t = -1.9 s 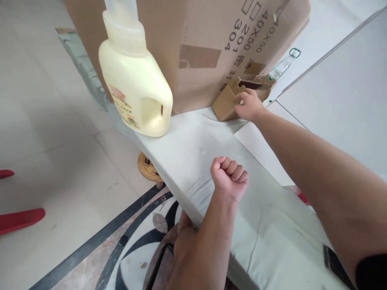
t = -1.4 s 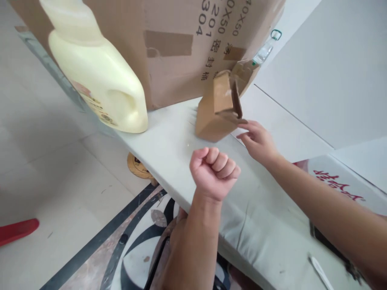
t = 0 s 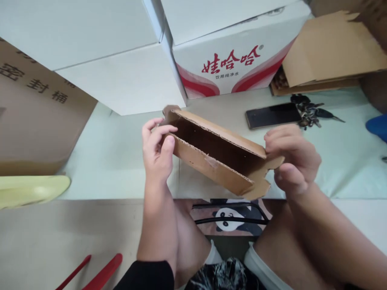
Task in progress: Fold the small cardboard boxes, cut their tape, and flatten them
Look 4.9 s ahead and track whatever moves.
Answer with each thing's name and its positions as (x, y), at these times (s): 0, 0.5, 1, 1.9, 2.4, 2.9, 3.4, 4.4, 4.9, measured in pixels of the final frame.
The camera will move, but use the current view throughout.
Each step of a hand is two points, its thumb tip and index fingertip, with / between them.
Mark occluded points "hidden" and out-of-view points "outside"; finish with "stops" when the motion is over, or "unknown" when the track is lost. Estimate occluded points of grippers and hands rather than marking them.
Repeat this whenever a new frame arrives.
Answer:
small brown cardboard box: (216, 153) (196, 159) (203, 137) (215, 142) (212, 141) (213, 147) (216, 146) (212, 154) (231, 167)
left hand: (172, 135)/(176, 133) (160, 134)/(168, 144) (158, 144)/(170, 161) (177, 157)/(174, 163) (192, 145)/(182, 139) (194, 140)/(175, 117) (194, 136)/(187, 125) (170, 132)/(185, 137) unknown
right hand: (278, 167)/(259, 156) (265, 145)/(246, 118) (264, 127)/(245, 110) (266, 136)/(255, 110) (247, 138)/(261, 122) (250, 148)/(239, 142) (242, 186)/(233, 145) (270, 138)/(250, 119) (265, 132)/(255, 127)

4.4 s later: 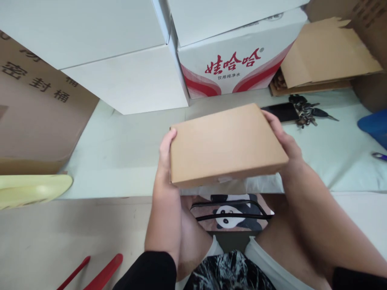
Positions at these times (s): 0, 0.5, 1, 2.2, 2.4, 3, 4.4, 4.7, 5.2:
small brown cardboard box: (225, 145) (235, 159) (224, 154) (230, 153) (230, 153) (230, 154) stops
white utility knife: hidden hidden hidden hidden (268, 141) (340, 115) (266, 152) (264, 153) (263, 151)
right hand: (273, 133)/(253, 116) (267, 128)/(258, 124) (251, 135)/(247, 126) (264, 152)/(265, 149) (263, 143)/(267, 145) (348, 102)/(340, 108) (237, 151)/(236, 154) stops

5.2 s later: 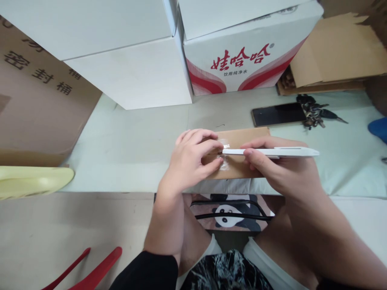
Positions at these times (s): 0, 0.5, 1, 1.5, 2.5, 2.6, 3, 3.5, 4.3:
white utility knife: (270, 151) (268, 154) (270, 153) (272, 151) (282, 149) (283, 150) (303, 145) (324, 146) (333, 137)
left hand: (221, 157)/(222, 149) (221, 156)/(222, 149) (221, 157)/(222, 149) (221, 157)/(222, 149) (222, 156)/(222, 149) (222, 156)/(222, 149) (218, 154)/(213, 154) (213, 153)/(208, 155) (207, 173)/(207, 159)
right hand: (240, 151)/(239, 154) (241, 151)/(239, 156) (245, 150)/(242, 156) (244, 150)/(243, 155) (252, 147)/(253, 156) (253, 147)/(255, 157) (269, 141)/(269, 151) (303, 138)/(301, 139) (321, 136)/(325, 131)

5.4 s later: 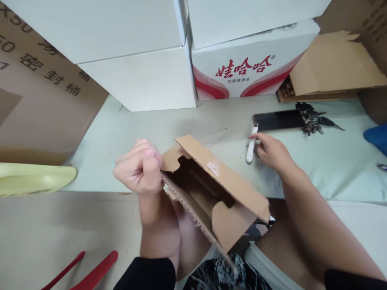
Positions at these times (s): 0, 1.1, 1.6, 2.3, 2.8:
small brown cardboard box: (209, 197) (230, 154) (233, 147) (236, 144) (228, 129)
right hand: (258, 146)/(248, 138) (303, 184)/(237, 164) (314, 176)/(246, 157) (325, 164)/(277, 142) (279, 131)/(272, 129)

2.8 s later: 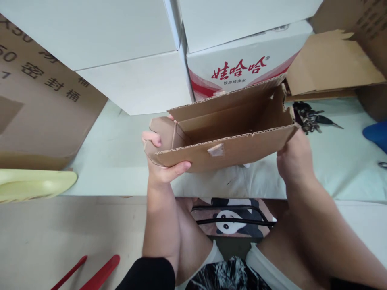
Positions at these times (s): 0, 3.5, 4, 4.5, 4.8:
small brown cardboard box: (224, 130) hidden hidden (208, 114) (226, 115)

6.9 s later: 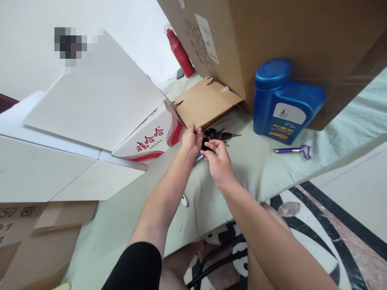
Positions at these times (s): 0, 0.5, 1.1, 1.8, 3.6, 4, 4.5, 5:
small brown cardboard box: (65, 216) (65, 216) (65, 216) (65, 216) hidden (64, 221) (58, 243) (65, 244)
left hand: (192, 123)/(193, 126) (202, 131)/(197, 135) (180, 166)/(176, 174) (135, 222)/(130, 236) unknown
right hand: (205, 150)/(209, 144) (202, 152)/(205, 146) (192, 162)/(193, 159) (174, 217)/(174, 203) unknown

